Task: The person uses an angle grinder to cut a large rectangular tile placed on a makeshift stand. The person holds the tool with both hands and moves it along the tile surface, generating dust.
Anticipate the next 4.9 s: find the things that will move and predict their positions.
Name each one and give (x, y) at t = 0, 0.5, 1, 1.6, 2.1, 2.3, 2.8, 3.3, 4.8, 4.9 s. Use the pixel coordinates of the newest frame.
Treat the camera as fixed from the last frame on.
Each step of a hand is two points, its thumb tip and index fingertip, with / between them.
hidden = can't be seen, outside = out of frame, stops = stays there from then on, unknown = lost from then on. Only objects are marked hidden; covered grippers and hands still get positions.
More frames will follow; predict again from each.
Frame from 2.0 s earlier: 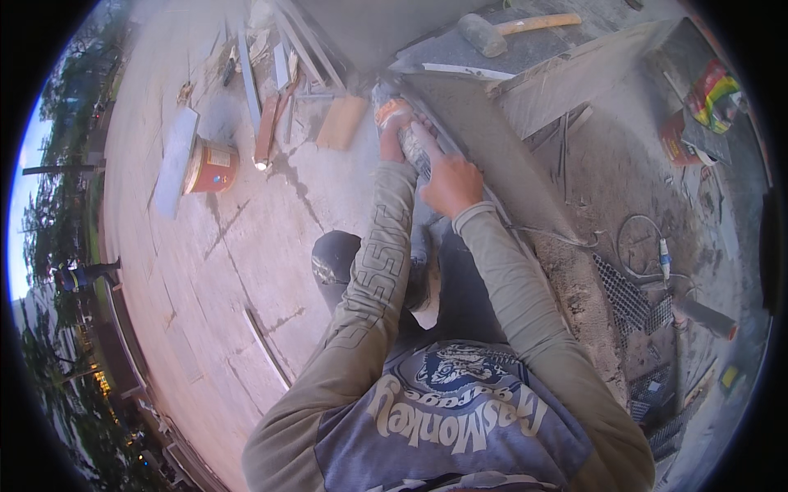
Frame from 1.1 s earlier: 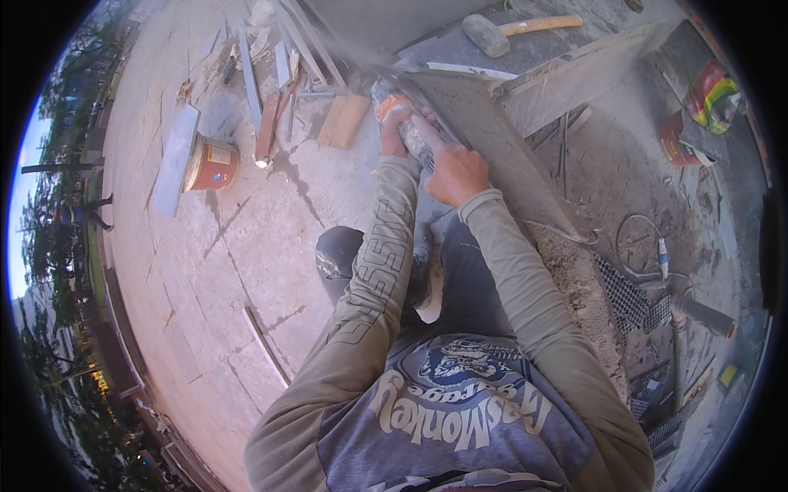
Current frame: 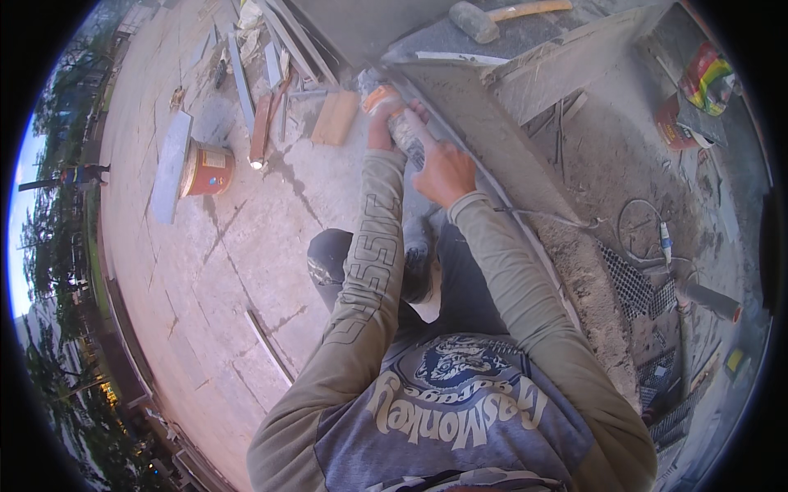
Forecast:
orange and gray angle grinder: (393, 113) (394, 116) (398, 121) (396, 116) (399, 118) (400, 119) (400, 116) (403, 124) stops
left hand: (391, 101)/(404, 98) (395, 105)/(406, 101) (400, 110)/(409, 106) (398, 105)/(406, 102) (401, 108)/(409, 105) (401, 108)/(411, 106) (401, 105)/(410, 103) (405, 113)/(414, 111) stops
right hand: (424, 168)/(410, 112) (428, 172)/(413, 114) (433, 178)/(418, 120) (430, 174)/(415, 116) (433, 178)/(419, 118) (434, 179)/(420, 118) (433, 173)/(421, 114) (437, 185)/(424, 125) stops

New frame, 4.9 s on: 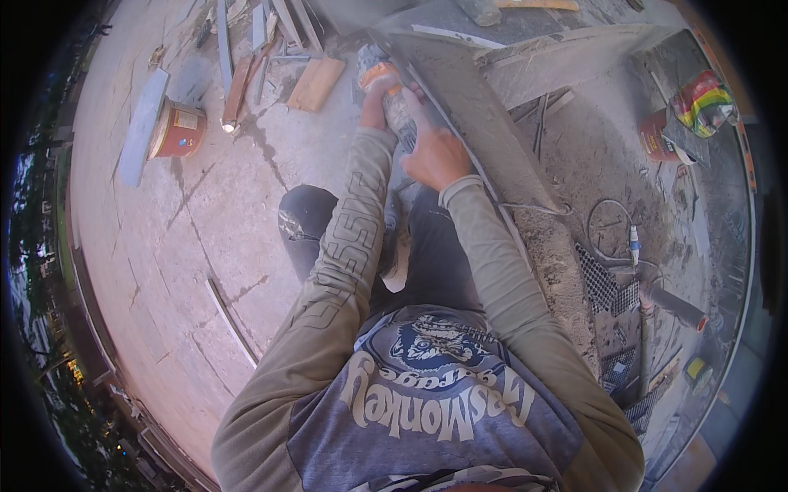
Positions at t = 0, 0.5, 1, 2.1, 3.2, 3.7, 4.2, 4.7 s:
orange and gray angle grinder: (389, 92) (390, 99) (392, 97) (393, 98) (395, 100) (397, 106) (397, 103) (400, 109)
left hand: (388, 79)/(404, 80) (390, 84)/(404, 87) (391, 84)/(405, 86) (390, 85)/(404, 86) (395, 87)/(407, 89) (398, 95)/(410, 94) stops
right hand: (414, 153)/(410, 93) (417, 163)/(413, 101) (419, 161)/(414, 99) (419, 161)/(414, 98) (419, 167)/(422, 99) (423, 175)/(423, 109) (423, 168)/(421, 103) (425, 175)/(424, 111)

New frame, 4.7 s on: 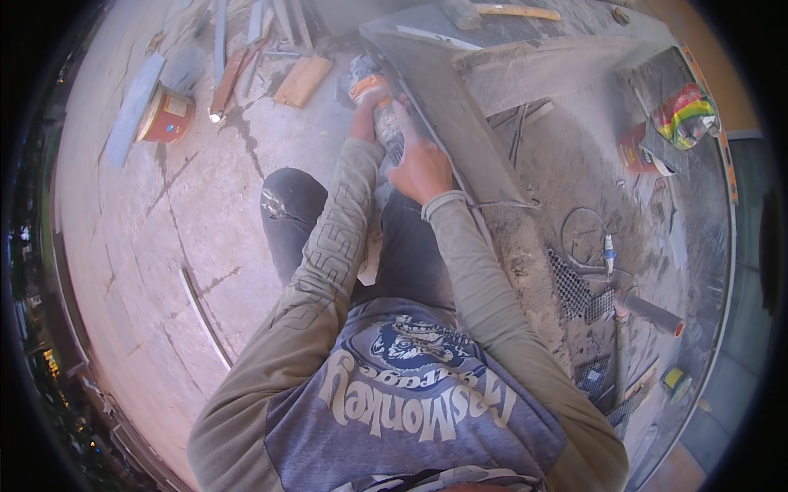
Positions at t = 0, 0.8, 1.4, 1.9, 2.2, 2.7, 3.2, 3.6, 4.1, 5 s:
orange and gray angle grinder: (378, 103) (377, 99) (380, 114) (381, 104) (380, 104) (382, 117) (381, 109) (382, 109) (384, 119) (385, 116)
left hand: (378, 91)/(391, 92) (378, 87)/(389, 90) (380, 101)/(393, 101) (380, 93)/(392, 95) (380, 90)/(391, 92) (383, 102)/(396, 104) (381, 94)/(393, 96) (381, 95)/(392, 96) (384, 107)/(399, 108) (384, 104)/(398, 104)
right hand: (397, 166)/(400, 105) (397, 159)/(399, 99) (400, 178)/(403, 115) (396, 165)/(400, 106) (396, 164)/(400, 106) (401, 182)/(405, 119) (394, 170)/(402, 109) (398, 171)/(403, 111) (406, 184)/(408, 122) (403, 183)/(408, 121)

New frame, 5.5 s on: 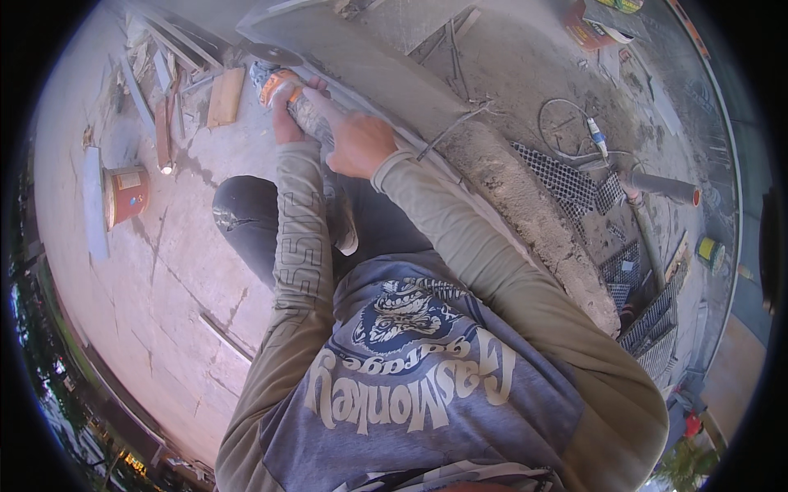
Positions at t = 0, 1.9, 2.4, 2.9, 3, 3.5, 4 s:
left hand: (287, 87)/(306, 79) (299, 86)/(312, 80) (303, 93)/(318, 85) (301, 84)/(316, 78) (301, 83)/(315, 77) (307, 90)/(320, 83) (305, 90)/(321, 84)

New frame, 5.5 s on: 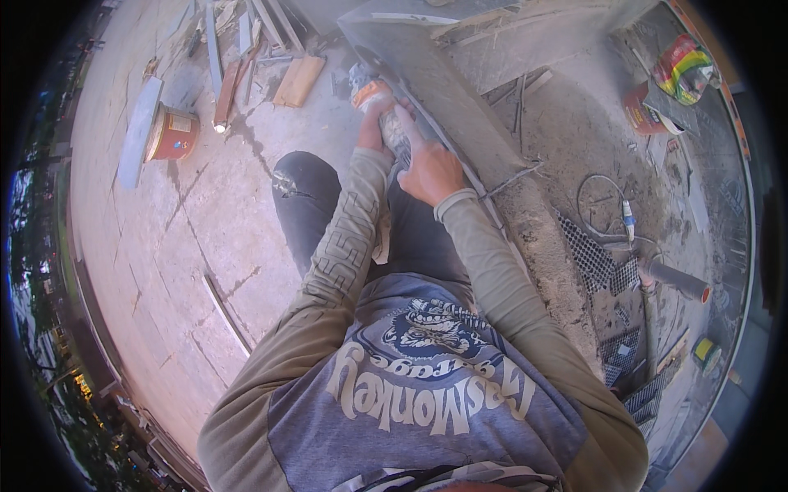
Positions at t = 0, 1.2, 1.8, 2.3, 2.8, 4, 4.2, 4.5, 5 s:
orange and gray angle grinder: (382, 109) (388, 111) (397, 123) (396, 117) (388, 113) (389, 115) (390, 119) (393, 126) (366, 122)
left hand: (383, 98)/(397, 97) (387, 100)/(399, 99) (405, 112)/(418, 109) (405, 108)/(416, 107) (388, 103)/(402, 102) (388, 105)/(401, 103) (390, 108)/(402, 106) (395, 116)/(408, 113) (357, 108)/(375, 101)
right hand: (409, 171)/(404, 109) (415, 172)/(409, 112) (423, 188)/(422, 120) (419, 179)/(420, 113) (414, 177)/(412, 113) (417, 177)/(412, 113) (419, 182)/(414, 118) (421, 192)/(418, 127) (398, 184)/(388, 123)

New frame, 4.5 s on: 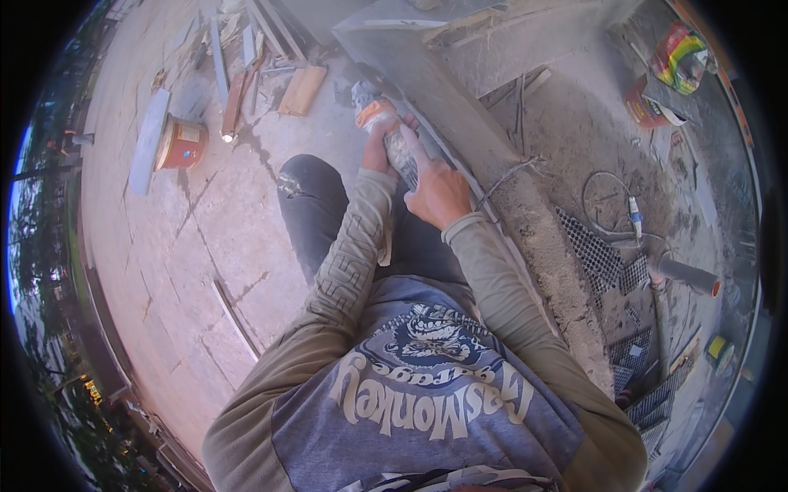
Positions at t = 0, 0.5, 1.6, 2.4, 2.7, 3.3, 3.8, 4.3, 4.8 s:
orange and gray angle grinder: (387, 129) (359, 126) (374, 125) (389, 128) (389, 126) (384, 121) (391, 134) (387, 127) (389, 126)
left hand: (388, 119)/(402, 116) (350, 113)/(368, 106) (375, 116)/(391, 108) (389, 117)/(403, 113) (388, 116)/(402, 113) (385, 108)/(396, 105) (391, 122)/(403, 117) (388, 114)/(398, 111) (388, 112)/(397, 109)
right hand: (416, 191)/(408, 128) (391, 184)/(378, 125) (405, 188)/(394, 123) (420, 190)/(413, 126) (421, 189)/(413, 126) (413, 182)/(408, 120) (423, 199)/(417, 134) (416, 188)/(412, 126) (417, 188)/(412, 125)

